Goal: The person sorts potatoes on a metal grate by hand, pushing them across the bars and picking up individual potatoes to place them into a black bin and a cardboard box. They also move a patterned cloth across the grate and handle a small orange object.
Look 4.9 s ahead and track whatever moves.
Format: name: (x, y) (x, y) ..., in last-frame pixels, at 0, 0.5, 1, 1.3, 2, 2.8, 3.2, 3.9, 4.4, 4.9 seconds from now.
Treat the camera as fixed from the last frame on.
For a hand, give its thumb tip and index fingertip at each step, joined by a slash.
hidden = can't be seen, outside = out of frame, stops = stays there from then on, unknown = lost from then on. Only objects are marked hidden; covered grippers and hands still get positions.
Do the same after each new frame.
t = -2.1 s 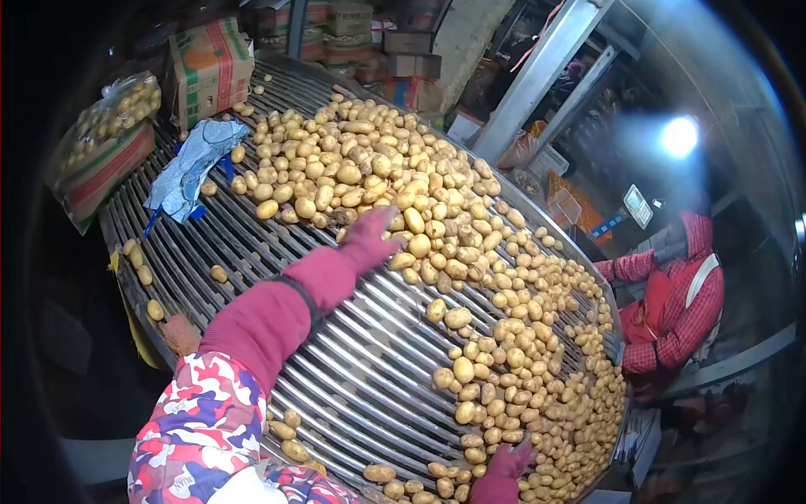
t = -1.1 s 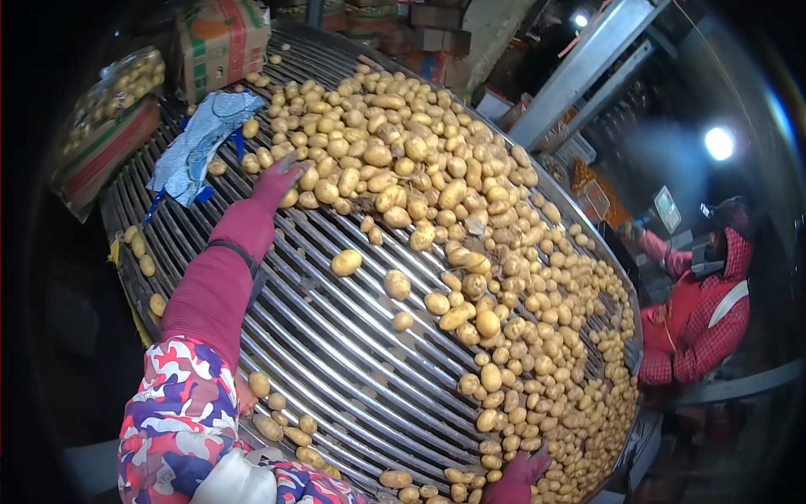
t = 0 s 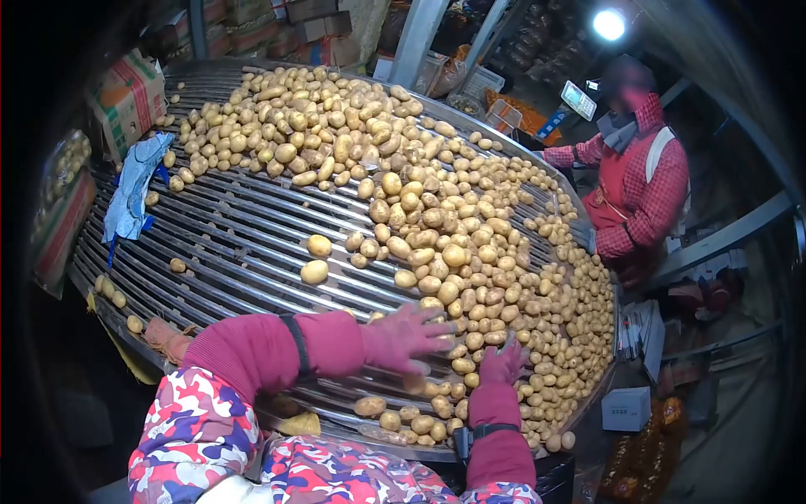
smooth oblong potato: hidden hidden hidden (392, 362) (392, 362) (386, 358) (508, 427) hidden hidden hidden
left hand: (421, 371)/(452, 343) (463, 311)/(471, 280) (407, 395)/(441, 370) (349, 393)/(381, 381) (353, 395)/(383, 382) (356, 394)/(376, 378) (354, 395)/(375, 377) (342, 384)/(365, 365) (322, 331)/(341, 305) (322, 331)/(340, 307)
right hand: (490, 348)/(513, 332) (490, 348)/(515, 331) (488, 349)/(515, 332) (483, 367)/(499, 346) (413, 383)/(425, 361) (385, 375)/(397, 359) (500, 441)/(514, 427) (413, 410)/(429, 390) (368, 413)/(372, 386) (484, 450)/(499, 435)

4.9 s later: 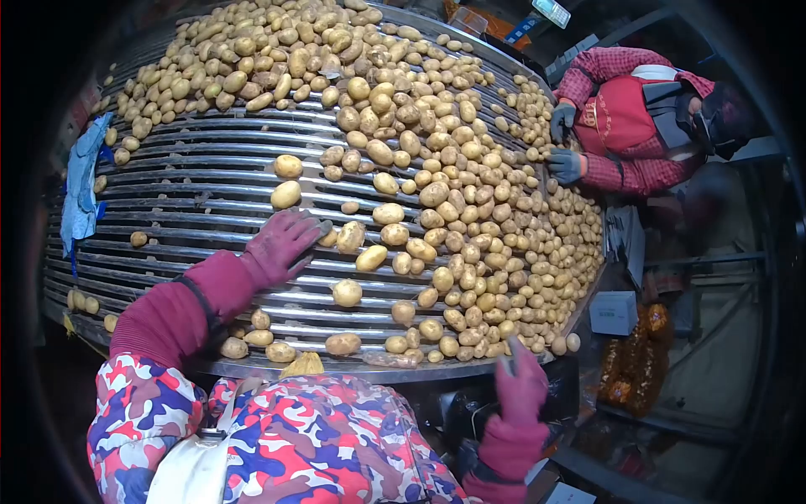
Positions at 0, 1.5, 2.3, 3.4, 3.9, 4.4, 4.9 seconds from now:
large oval yellow potato: (286, 194) (286, 194) (286, 194) (286, 194) (338, 227) (399, 266) hidden
round yellow potato: (287, 165) (287, 165) (287, 165) (287, 165) (303, 174) (424, 256) hidden
round yellow potato: (346, 292) (390, 316) hidden hidden hidden hidden hidden
oblong yellow potato: (370, 257) (409, 294) hidden hidden hidden hidden hidden
small yellow potato: hidden hidden hidden hidden hidden (447, 333) (533, 406)
left hand: (305, 258)/(320, 227) (304, 259)/(321, 226) (290, 261)/(304, 226) (359, 298)/(374, 256) (302, 221)/(319, 191) (430, 298)/(417, 258) (331, 331)/(339, 260)
right hand: (500, 360)/(512, 342) (382, 330)/(389, 298) (423, 341)/(428, 311) (446, 320)/(460, 293) (449, 316)/(463, 290) (426, 336)/(454, 299) (525, 409)/(543, 392)

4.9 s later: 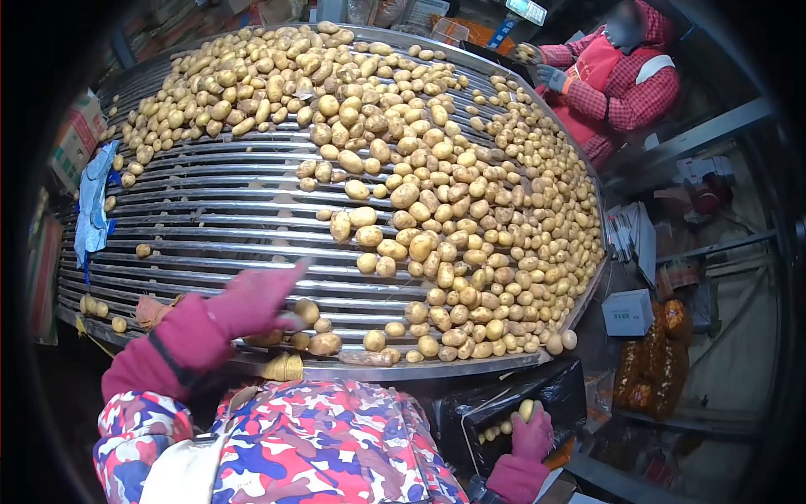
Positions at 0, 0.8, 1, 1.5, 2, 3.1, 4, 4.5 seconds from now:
pale yellow potato: hidden hidden hidden hidden hidden hidden (479, 236) (532, 439)
left hand: (299, 325)/(305, 259) (371, 276)/(380, 232) (343, 235)/(348, 193) (351, 239)/(344, 194) (351, 239)/(347, 195) (350, 237)/(349, 196) (351, 238)/(351, 200) (347, 228)/(350, 196)
right hand: (517, 413)/(536, 394) (460, 308)/(475, 282) (457, 271)/(469, 245) (388, 257)/(393, 219) (390, 214)/(396, 187) (509, 264)/(515, 247) (471, 236)/(480, 221) (543, 435)/(541, 415)

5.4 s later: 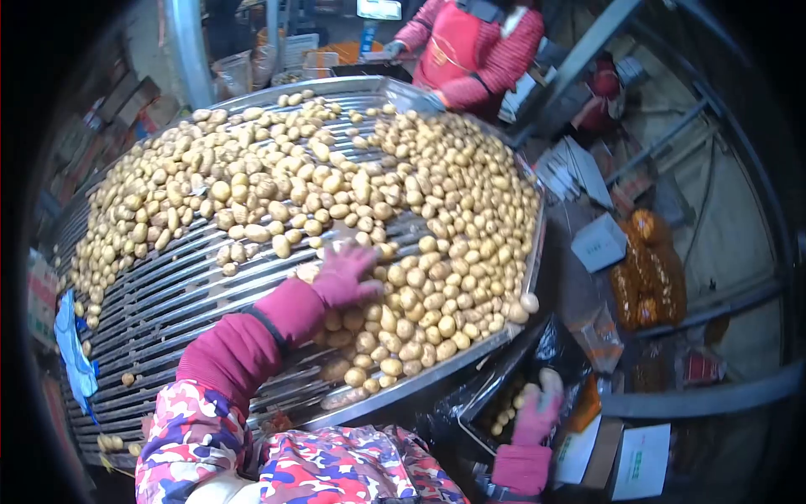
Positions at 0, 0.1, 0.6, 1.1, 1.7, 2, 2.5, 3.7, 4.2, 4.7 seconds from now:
left hand: (377, 289)/(377, 251) (363, 300)/(365, 258) (257, 218)/(239, 192) (369, 272)/(388, 244) (320, 181)/(326, 158) (350, 191)/(354, 175) (363, 199)/(362, 187) (323, 291)/(377, 303) (246, 284)/(245, 268) (270, 322)/(269, 291)
right hand: (532, 390)/(545, 375) (489, 368)/(501, 348) (388, 299)/(406, 262) (390, 300)/(407, 262) (390, 297)/(406, 262) (389, 294)/(404, 259) (387, 294)/(405, 260) (376, 309)/(382, 281) (480, 355)/(497, 334) (374, 260)/(365, 246)

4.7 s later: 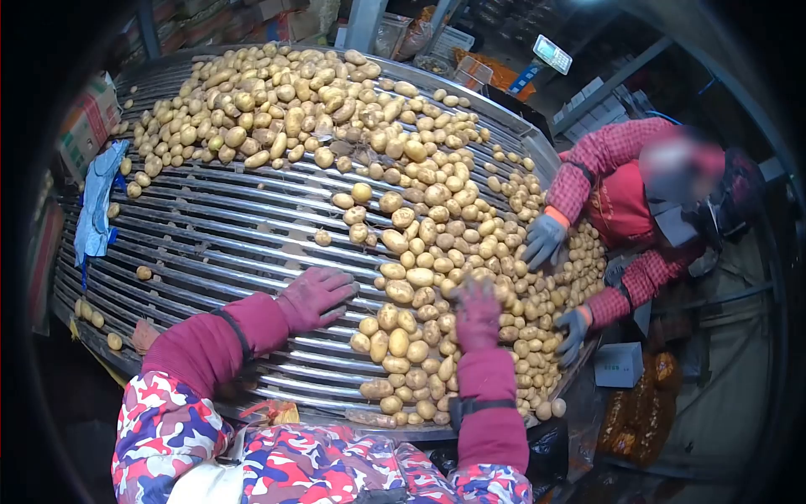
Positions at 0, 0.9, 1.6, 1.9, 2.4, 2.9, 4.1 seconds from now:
oval yellow potato: hidden hidden (394, 279) (525, 438) hidden hidden hidden
left hand: (339, 315)/(355, 286) (340, 312)/(353, 286) (337, 311)/(353, 286) (339, 311)/(353, 287) (365, 373)/(397, 345) (437, 336)/(478, 319) (473, 313)/(497, 289)
right hand: (460, 306)/(458, 289) (413, 287)/(422, 266) (378, 288)/(389, 274) (515, 440)/(529, 431) (426, 403)/(442, 370) (445, 366)/(457, 337) (478, 317)/(499, 288)

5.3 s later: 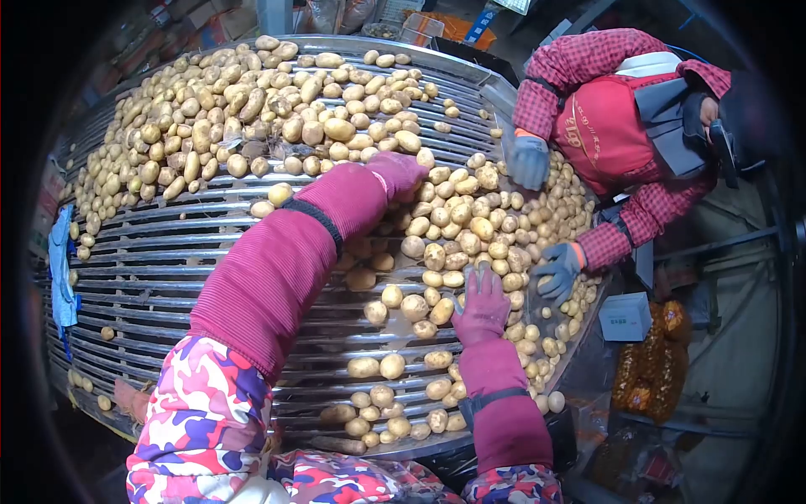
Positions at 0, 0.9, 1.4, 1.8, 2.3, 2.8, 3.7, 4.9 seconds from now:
pair of yellow potatoes: hidden (321, 349) (379, 411) (505, 474) hidden hidden hidden hidden
small yellow potato: hidden hidden hidden hidden hidden hidden (449, 357) (508, 458)
left hand: (405, 192)/(414, 180) (308, 338)/(333, 318) (361, 406)/(397, 374) (375, 476)/(409, 452) (348, 355)/(373, 321) (320, 345)/(335, 312) stops
right hand: (451, 306)/(472, 270) (453, 304)/(476, 272) (358, 412)/(397, 384) (496, 477)/(521, 462) (456, 406)/(483, 388) (446, 405)/(459, 388) (440, 365)/(464, 354) (497, 464)/(519, 445)

